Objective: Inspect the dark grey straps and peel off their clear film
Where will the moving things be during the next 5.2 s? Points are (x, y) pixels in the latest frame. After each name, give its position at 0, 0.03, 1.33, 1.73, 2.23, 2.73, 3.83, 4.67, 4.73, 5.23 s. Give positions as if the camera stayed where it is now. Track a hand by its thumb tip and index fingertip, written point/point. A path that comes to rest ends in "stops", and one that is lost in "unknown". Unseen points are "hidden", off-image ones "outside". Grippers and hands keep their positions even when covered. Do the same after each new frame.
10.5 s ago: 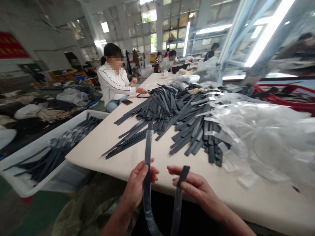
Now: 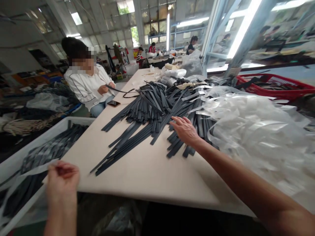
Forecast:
right hand: (177, 127)/(170, 124) (174, 128)/(167, 125) (142, 183)/(143, 185) (141, 185)/(141, 186) (141, 184)/(142, 185) (142, 183)/(144, 184) stops

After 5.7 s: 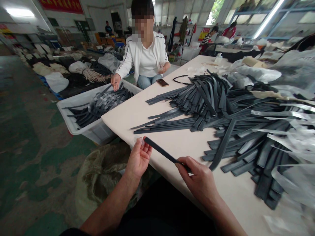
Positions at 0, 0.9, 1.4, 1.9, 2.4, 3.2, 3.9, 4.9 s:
dark grey strap: (173, 160) (167, 163) (157, 160) (152, 159) (164, 167) (165, 167) (159, 165) (138, 191)
clear plastic film sleeve: (139, 141) (127, 146) (124, 147) (121, 143) (120, 132) (127, 152) (134, 153) (135, 187)
left hand: (139, 139)/(141, 139) (136, 143)/(135, 144) (146, 155)/(148, 154) (143, 156)/(146, 156) (145, 155)/(147, 156) (150, 158)/(152, 158) (151, 160)/(151, 162) (106, 143)/(110, 138)
right hand: (177, 164)/(177, 166) (173, 166)/(173, 170) (160, 162)/(159, 164) (160, 164)/(153, 154) (171, 169)/(162, 156) (177, 170)/(169, 158) (169, 173)/(163, 169) (209, 225)/(193, 231)

